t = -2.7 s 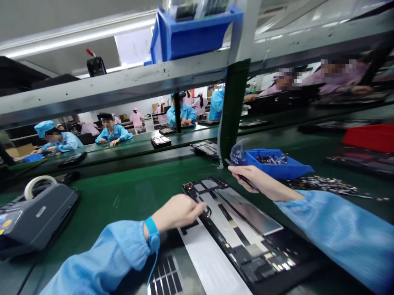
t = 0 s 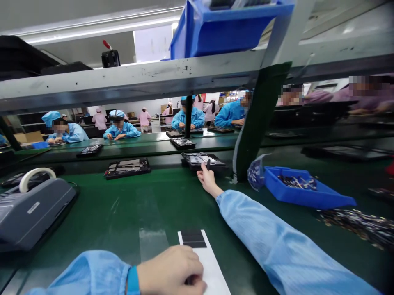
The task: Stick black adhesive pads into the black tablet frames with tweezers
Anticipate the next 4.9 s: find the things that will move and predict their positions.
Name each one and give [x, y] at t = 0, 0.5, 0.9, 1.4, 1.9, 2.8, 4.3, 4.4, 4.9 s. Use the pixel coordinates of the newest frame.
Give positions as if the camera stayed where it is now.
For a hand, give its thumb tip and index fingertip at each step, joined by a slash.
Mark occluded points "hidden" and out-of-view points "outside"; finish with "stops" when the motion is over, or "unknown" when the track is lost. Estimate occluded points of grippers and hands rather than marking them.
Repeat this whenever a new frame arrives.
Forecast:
black tablet frame: [203, 161] [247, 225] [278, 264] [270, 260] [247, 246] stops
black tweezers: [208, 166] [311, 270] [337, 283] outside [339, 246] [203, 235] [250, 233] [258, 232] [194, 251]
black adhesive pad: hidden hidden hidden hidden hidden [194, 261] [226, 241] hidden hidden
left hand: [197, 284]/[188, 282] [193, 244]/[188, 244] [205, 235]/[204, 196] [201, 216]/[198, 193] [195, 252]/[189, 248] [189, 246]/[187, 246] [204, 248]/[225, 244] [207, 250]/[226, 248] [159, 261]/[158, 243]
right hand: [202, 161]/[201, 171] [287, 262]/outside unknown

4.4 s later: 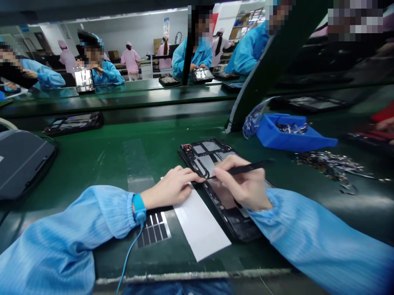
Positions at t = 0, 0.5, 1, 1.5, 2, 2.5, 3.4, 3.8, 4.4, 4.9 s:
black tweezers: [240, 170] [177, 189] [165, 196] [202, 152] [159, 188] [170, 175] [201, 149] [201, 149] [202, 147] [204, 147]
black adhesive pad: hidden [150, 220] [150, 220] [150, 220] [150, 220] [154, 211] [200, 172] stops
left hand: [188, 187]/[205, 184] [146, 198]/[145, 186] [150, 212]/[155, 184] [152, 206]/[148, 184] [146, 205]/[153, 197] unknown
right hand: [213, 167]/[220, 179] [160, 201]/[164, 203] [149, 204]/[154, 209] [180, 165]/[186, 167] [149, 199]/[149, 200] [158, 182]/[165, 185] [195, 150]/[202, 159] [195, 150]/[203, 159] [196, 149]/[200, 155] [197, 146]/[202, 152]

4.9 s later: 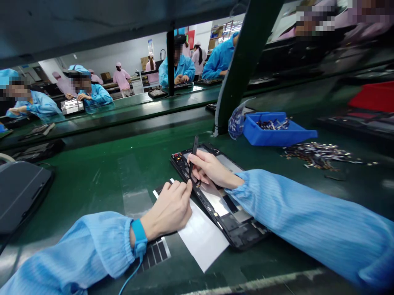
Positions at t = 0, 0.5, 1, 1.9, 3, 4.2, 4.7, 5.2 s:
black tablet frame: [220, 195] [223, 193] [238, 175] [152, 124] [106, 138] stops
black tablet frame: hidden hidden hidden [199, 113] [199, 113] [199, 113] [192, 120] [188, 117]
black tweezers: [193, 156] hidden hidden hidden hidden [168, 145] [200, 126] [187, 124]
left hand: [188, 201]/[192, 183] [187, 209]/[199, 194] [182, 195]/[199, 187] [182, 203]/[196, 197] unknown
right hand: [186, 155]/[192, 161] [187, 165]/[195, 174] [247, 214]/[259, 192] [170, 135]/[173, 129] unknown

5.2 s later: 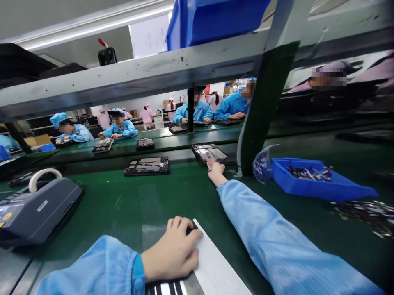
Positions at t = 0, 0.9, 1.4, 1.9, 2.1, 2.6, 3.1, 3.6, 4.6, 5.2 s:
black tablet frame: [211, 154] [208, 154] [209, 183] [236, 222] [256, 250] stops
black tweezers: [209, 160] [215, 156] [235, 194] [265, 234] [290, 268] [201, 221] [201, 222] [263, 221] [265, 235] [230, 236]
black adhesive pad: hidden hidden hidden hidden hidden [191, 239] [189, 240] [232, 238] [234, 240] hidden
left hand: [193, 251]/[202, 238] [196, 253]/[203, 239] [191, 249]/[204, 237] [187, 238]/[204, 236] [192, 232]/[204, 234] [194, 230]/[199, 235] [196, 230]/[202, 234] [210, 230]/[215, 231] [218, 240]/[234, 243] [197, 234]/[207, 233]
right hand: [213, 153]/[212, 153] [206, 157]/[209, 157] [216, 189]/[226, 193] unknown

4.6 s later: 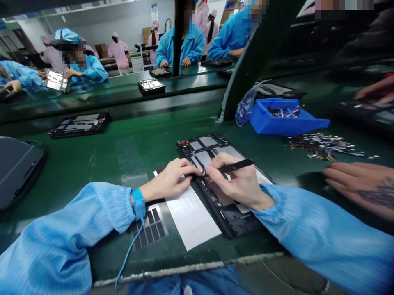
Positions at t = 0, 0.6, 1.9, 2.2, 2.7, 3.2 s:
black tweezers: [231, 167] [203, 173] [173, 170] [211, 152] [196, 148] [196, 147]
black adhesive pad: [151, 216] [151, 216] [155, 202] [210, 180] [197, 172] [197, 176]
left hand: [190, 178]/[202, 178] [172, 176]/[181, 174] unknown
right hand: [207, 167]/[214, 177] [181, 180]/[185, 182] [163, 173]/[171, 176] [202, 147]/[208, 154] [188, 148]/[193, 154] [188, 148]/[194, 154]

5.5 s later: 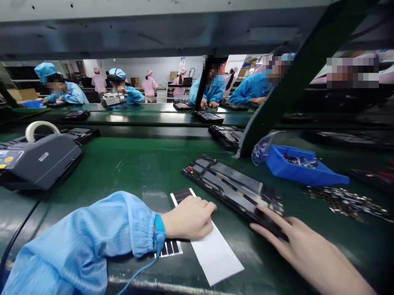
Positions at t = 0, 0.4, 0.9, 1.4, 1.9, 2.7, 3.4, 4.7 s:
black tablet frame: hidden [185, 146] [175, 130] stops
black tablet frame: [228, 136] [228, 136] [228, 136] [222, 132] [217, 133] [238, 203] stops
black tweezers: hidden [199, 159] [197, 141] [204, 139] [214, 137] [213, 157] [212, 188] [233, 179]
black adhesive pad: hidden hidden hidden hidden hidden hidden [194, 199] [213, 192]
left hand: [209, 220]/[211, 214] [207, 221]/[210, 214] [207, 223]/[211, 210] [205, 221]/[212, 210] [205, 222]/[212, 213] [192, 201]/[185, 200] [187, 203]/[191, 202] [199, 193]/[212, 189]

